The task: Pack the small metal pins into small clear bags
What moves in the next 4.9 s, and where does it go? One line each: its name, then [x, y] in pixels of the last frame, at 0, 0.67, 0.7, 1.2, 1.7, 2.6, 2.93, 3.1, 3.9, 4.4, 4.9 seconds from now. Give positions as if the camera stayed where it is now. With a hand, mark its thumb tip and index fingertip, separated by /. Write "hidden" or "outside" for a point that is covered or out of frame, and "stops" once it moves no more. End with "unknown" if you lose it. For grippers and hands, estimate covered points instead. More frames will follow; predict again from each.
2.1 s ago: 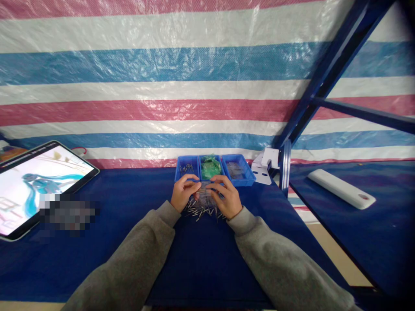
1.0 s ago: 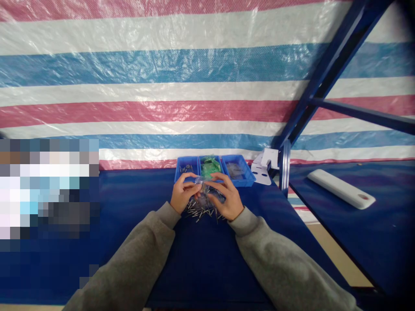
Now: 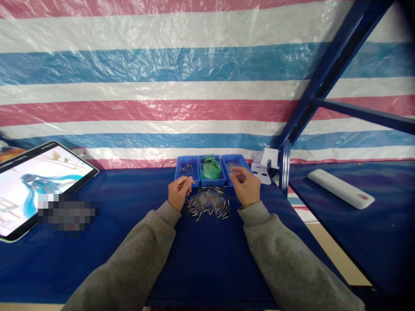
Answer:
small clear plastic bag: [193, 181] [194, 182] [194, 182] [197, 182] [204, 190] [203, 189] [203, 189] [203, 188] [203, 183] [204, 187] [202, 178]
small metal pin: hidden [221, 192] [221, 191] [208, 189] [207, 190] [206, 189] [206, 188] [205, 188] [206, 183] [206, 187] [214, 175]
left hand: [192, 179]/[195, 185] [194, 181]/[196, 185] [194, 181]/[196, 186] [196, 183]/[198, 181] [204, 193]/[206, 192] [201, 191]/[202, 190] [200, 191]/[201, 191] [200, 192]/[202, 189] [199, 186]/[201, 185] [200, 189]/[201, 190] [197, 179]/[196, 182]
right hand: [231, 174]/[232, 168] [223, 194]/[225, 194] [223, 193]/[225, 193] [211, 192]/[210, 192] [209, 188]/[209, 192] [209, 189]/[207, 189] [209, 188]/[207, 190] [208, 189]/[207, 190] [208, 182]/[206, 184] [210, 188]/[206, 189] [217, 177]/[213, 177]

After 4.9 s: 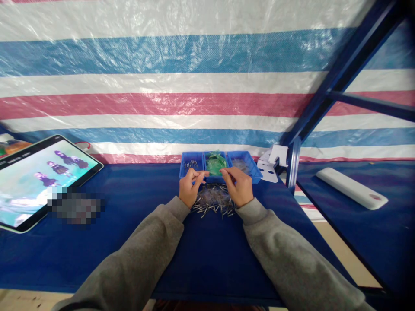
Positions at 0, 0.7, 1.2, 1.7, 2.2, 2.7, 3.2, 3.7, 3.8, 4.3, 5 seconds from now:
small clear plastic bag: [209, 174] [208, 174] [208, 184] [207, 182] [209, 181] [210, 183] [209, 180] [209, 184] [210, 183] [199, 171] hidden
small metal pin: [221, 171] [220, 176] [211, 184] [212, 184] [216, 180] [213, 182] [214, 182] [212, 184] [212, 183] [213, 179] [214, 187]
left hand: [204, 175]/[203, 178] [203, 179]/[210, 173] [206, 182]/[207, 177] [205, 181]/[205, 184] [205, 182]/[205, 181] [208, 183]/[207, 183] [206, 182]/[208, 179] [207, 183]/[207, 189] [208, 185]/[209, 185] [198, 174]/[200, 170] [205, 186]/[205, 186]
right hand: [224, 174]/[219, 173] [223, 178]/[219, 179] [215, 187]/[212, 187] [215, 187]/[213, 188] [220, 182]/[217, 186] [217, 186]/[213, 183] [218, 185]/[214, 187] [215, 187]/[212, 187] [215, 188]/[212, 188] [216, 184]/[213, 175] [217, 189]/[217, 188]

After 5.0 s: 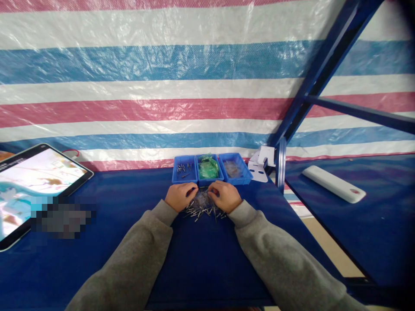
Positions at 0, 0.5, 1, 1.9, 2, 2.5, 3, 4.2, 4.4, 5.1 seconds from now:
small metal pin: [207, 191] [201, 199] [191, 195] [200, 192] [201, 189] [205, 187] [206, 189] [205, 187] [206, 187] [206, 184]
small clear plastic bag: hidden [190, 201] [191, 202] [196, 194] [198, 190] [202, 187] [204, 189] [203, 187] [202, 188] [203, 185]
left hand: [198, 190]/[198, 190] [190, 202]/[187, 202] [192, 205]/[188, 203] [197, 196]/[196, 191] [200, 191]/[200, 192] [200, 187]/[201, 192] [201, 190]/[204, 189] [201, 190]/[204, 188] [200, 190]/[203, 190] [199, 189]/[204, 182]
right hand: [210, 192]/[210, 192] [203, 201]/[202, 200] [193, 198]/[192, 198] [206, 188]/[206, 190] [208, 187]/[207, 188] [209, 187]/[207, 187] [209, 188]/[207, 194] [208, 189]/[205, 191] [209, 189]/[206, 190] [212, 188]/[206, 187]

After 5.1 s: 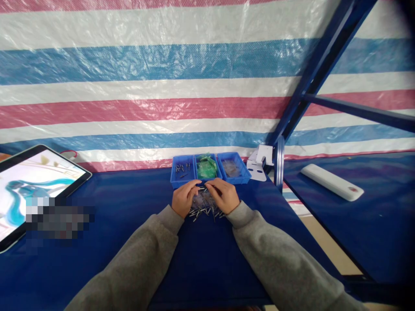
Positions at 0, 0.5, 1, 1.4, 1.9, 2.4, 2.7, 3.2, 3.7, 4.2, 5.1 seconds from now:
left hand: [197, 189]/[202, 183] [201, 191]/[201, 186] [200, 190]/[201, 190] [196, 189]/[197, 189] [199, 191]/[198, 187] [200, 188]/[199, 187] [191, 184]/[191, 183] [196, 187]/[199, 181] [200, 191]/[199, 184] [198, 189]/[201, 186] [193, 191]/[189, 192]

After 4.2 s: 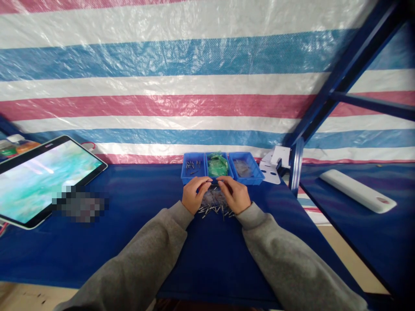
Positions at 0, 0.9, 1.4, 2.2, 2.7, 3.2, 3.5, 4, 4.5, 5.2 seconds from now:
small clear plastic bag: hidden hidden [204, 179] [211, 184] [212, 181] [213, 182] [210, 184] [211, 185] [209, 182] hidden
left hand: [210, 185]/[212, 182] [204, 187]/[199, 188] [203, 183]/[203, 185] [209, 184]/[210, 186] [209, 185]/[213, 181] [209, 186]/[214, 183] [209, 185]/[210, 183] [210, 184]/[209, 185] [207, 182]/[207, 183] [210, 180]/[208, 179]
right hand: [221, 184]/[217, 180] [219, 186]/[217, 186] [218, 185]/[215, 181] [218, 187]/[216, 186] [218, 186]/[216, 189] [221, 184]/[218, 186] [216, 189]/[213, 185] stops

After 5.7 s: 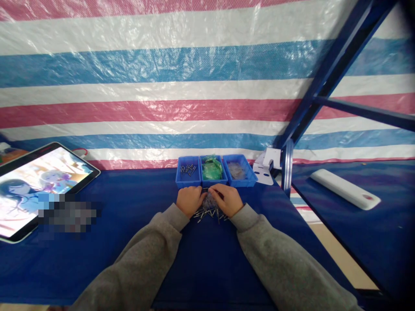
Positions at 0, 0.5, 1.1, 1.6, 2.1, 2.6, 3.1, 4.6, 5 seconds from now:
left hand: [208, 193]/[200, 194] [202, 191]/[199, 193] [203, 190]/[208, 188] [203, 189]/[203, 191] [203, 189]/[202, 192] [202, 188]/[204, 187] [204, 190]/[206, 187] [205, 189]/[206, 188] [202, 187]/[204, 185]

